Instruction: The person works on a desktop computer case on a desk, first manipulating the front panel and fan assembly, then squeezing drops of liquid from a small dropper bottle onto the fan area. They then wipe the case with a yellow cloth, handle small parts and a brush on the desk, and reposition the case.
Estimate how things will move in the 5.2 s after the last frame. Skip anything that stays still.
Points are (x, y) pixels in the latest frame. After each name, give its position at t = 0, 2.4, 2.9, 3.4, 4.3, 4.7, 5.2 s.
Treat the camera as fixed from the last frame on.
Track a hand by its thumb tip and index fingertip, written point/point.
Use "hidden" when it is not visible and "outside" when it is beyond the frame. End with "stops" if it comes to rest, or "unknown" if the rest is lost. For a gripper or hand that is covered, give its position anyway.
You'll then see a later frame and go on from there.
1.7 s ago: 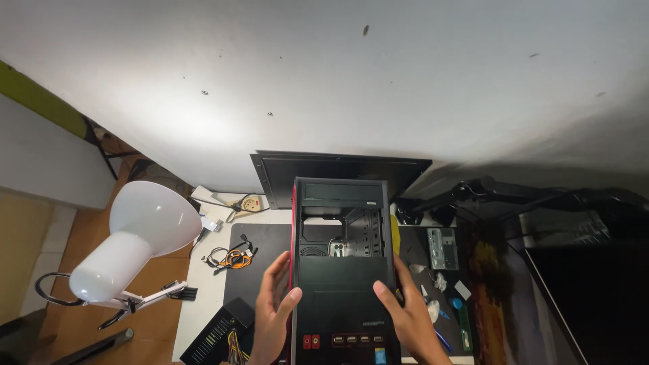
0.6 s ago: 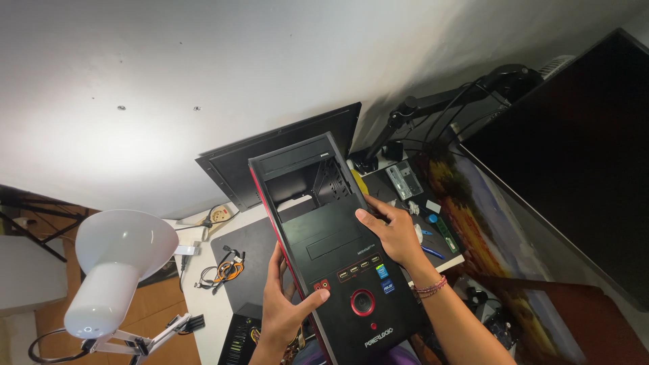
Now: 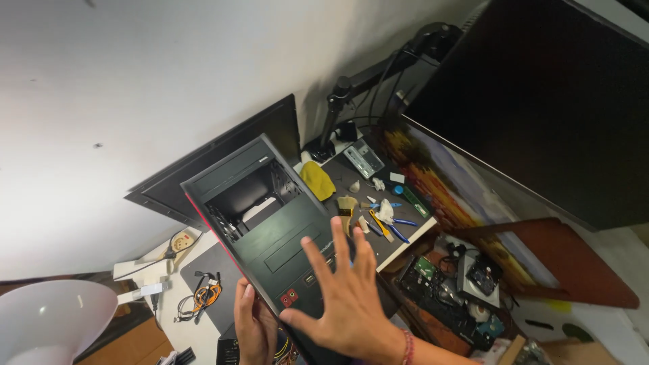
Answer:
black and red computer case: (276, 251) (291, 247) stops
small white dropper bottle: (355, 187) (380, 174) (399, 190) (381, 197) (362, 200) stops
right hand: (285, 315)/(312, 237) (378, 181)/(378, 173) (397, 197)/(396, 189) (383, 201)/(377, 194) (363, 206)/(359, 196) (361, 202)/(359, 188) (377, 204)/(373, 197)

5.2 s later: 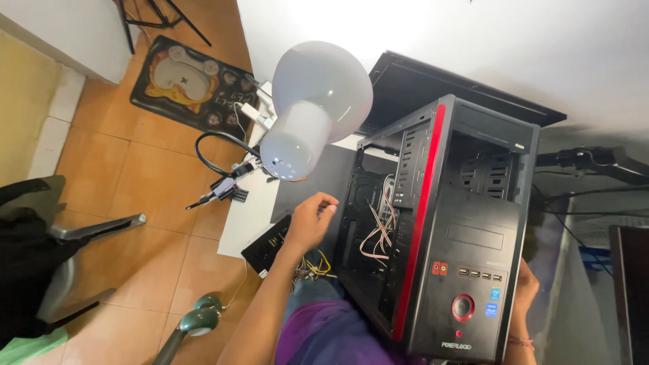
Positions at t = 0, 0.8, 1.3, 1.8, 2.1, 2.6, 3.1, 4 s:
small white dropper bottle: (515, 254) (524, 267) (551, 290) (543, 286) (536, 286) (534, 281) (558, 286) hidden
small orange and white carton: (450, 259) (450, 259) (450, 259) (450, 259) (450, 259) (474, 261) (512, 268) (523, 281)
left hand: (332, 206)/(333, 201) (360, 207)/(363, 201) (602, 340)/(602, 323) (514, 329)/(513, 319) (467, 283)/(453, 281) (488, 270)/(479, 261) (521, 285)/(523, 272) (534, 289)/(541, 278)
right hand: (501, 266)/(503, 258) (506, 269)/(516, 262) (546, 291)/(555, 286) (539, 290)/(545, 284) (533, 290)/(538, 284) (532, 286)/(536, 277) (557, 291)/(563, 282) (565, 298)/(576, 288)

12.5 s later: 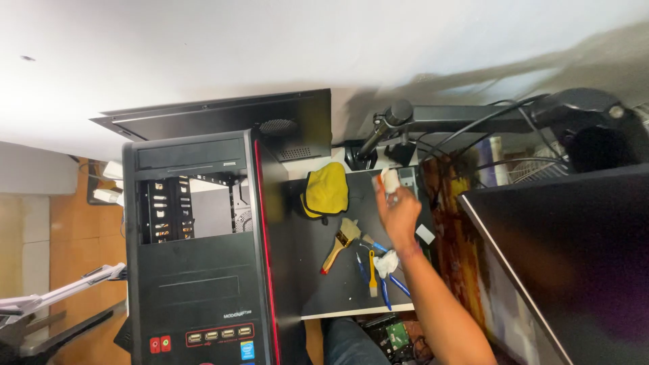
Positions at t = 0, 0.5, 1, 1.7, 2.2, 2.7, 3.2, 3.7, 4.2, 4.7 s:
small orange and white carton: (388, 181) outside outside outside outside outside outside outside outside outside
right hand: (379, 187)/(391, 198) outside outside outside outside outside (411, 317)/(412, 308) (368, 267)/(366, 259) (364, 249)/(356, 234) (404, 221)/(401, 216)

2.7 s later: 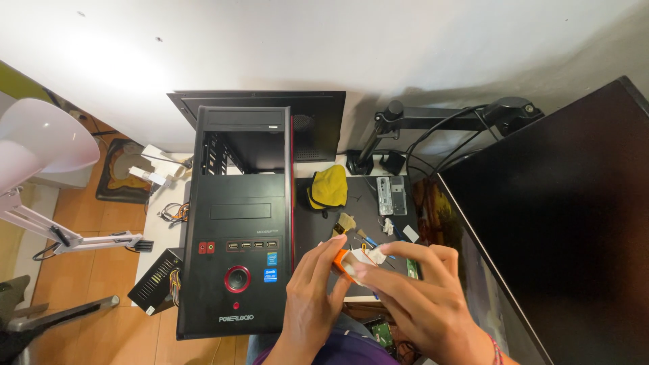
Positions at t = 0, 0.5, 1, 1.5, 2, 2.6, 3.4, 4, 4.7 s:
small orange and white carton: (351, 264) (346, 261) (340, 251) (336, 254) (335, 250) (336, 251) (353, 246) (350, 258) (351, 271)
small white nozzle cap: hidden hidden hidden hidden hidden hidden (366, 196) (363, 251) hidden
left hand: (350, 274)/(340, 236) (347, 271)/(339, 234) (339, 258)/(330, 223) (339, 253)/(327, 222) (341, 249)/(327, 219) (344, 248)/(329, 225) (349, 257)/(343, 221) (351, 278)/(345, 235) (357, 286)/(347, 248)
right hand: (373, 285)/(366, 272) (390, 216)/(391, 210) (359, 234)/(358, 228) (357, 221)/(352, 207) (392, 204)/(389, 199) (368, 178)/(373, 175) (376, 193)/(374, 188) (368, 280)/(365, 254) (356, 287)/(348, 262)

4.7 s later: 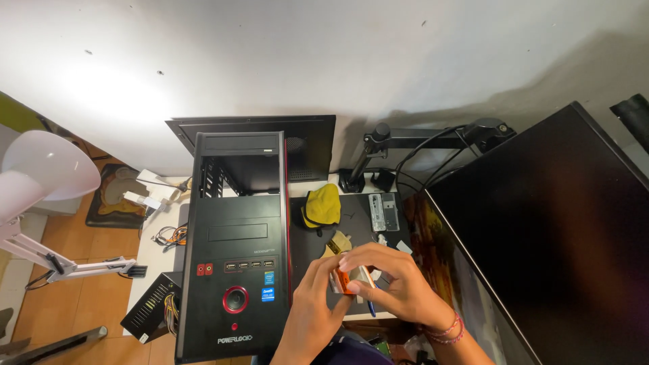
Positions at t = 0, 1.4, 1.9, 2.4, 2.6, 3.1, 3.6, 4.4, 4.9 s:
small orange and white carton: (346, 279) (342, 284) (346, 285) (347, 286) (348, 285) (347, 286) (347, 287) (375, 244) (388, 212)
left hand: (352, 294)/(342, 257) (359, 293)/(341, 262) (361, 297)/(346, 264) (361, 299)/(345, 264) (362, 298)/(346, 265) (361, 297)/(345, 265) (361, 298)/(345, 266) (362, 288)/(328, 244) (316, 267)/(293, 250)
right hand: (351, 293)/(343, 270) (359, 281)/(358, 268) (361, 283)/(357, 270) (362, 281)/(360, 269) (364, 282)/(361, 268) (363, 282)/(360, 269) (363, 276)/(361, 268) (374, 254)/(379, 228) (381, 216)/(388, 201)

